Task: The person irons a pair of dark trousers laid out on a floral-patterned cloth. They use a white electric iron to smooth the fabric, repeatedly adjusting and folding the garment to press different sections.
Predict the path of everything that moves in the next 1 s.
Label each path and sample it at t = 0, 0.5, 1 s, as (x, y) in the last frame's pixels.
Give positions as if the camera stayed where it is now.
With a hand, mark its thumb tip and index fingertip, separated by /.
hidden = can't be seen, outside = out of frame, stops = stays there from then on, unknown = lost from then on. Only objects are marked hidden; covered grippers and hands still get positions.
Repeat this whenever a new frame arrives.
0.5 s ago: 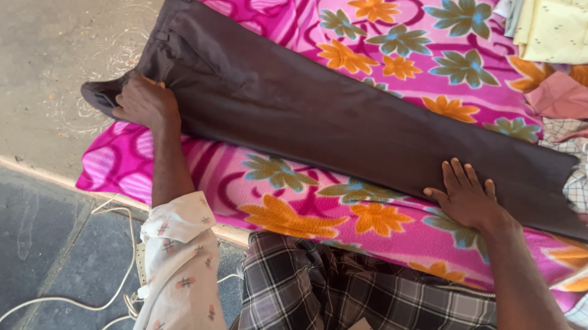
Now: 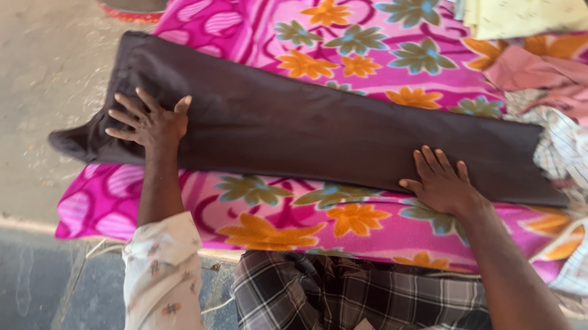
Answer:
right hand: (404, 182)/(418, 153) (428, 192)/(454, 159) outside

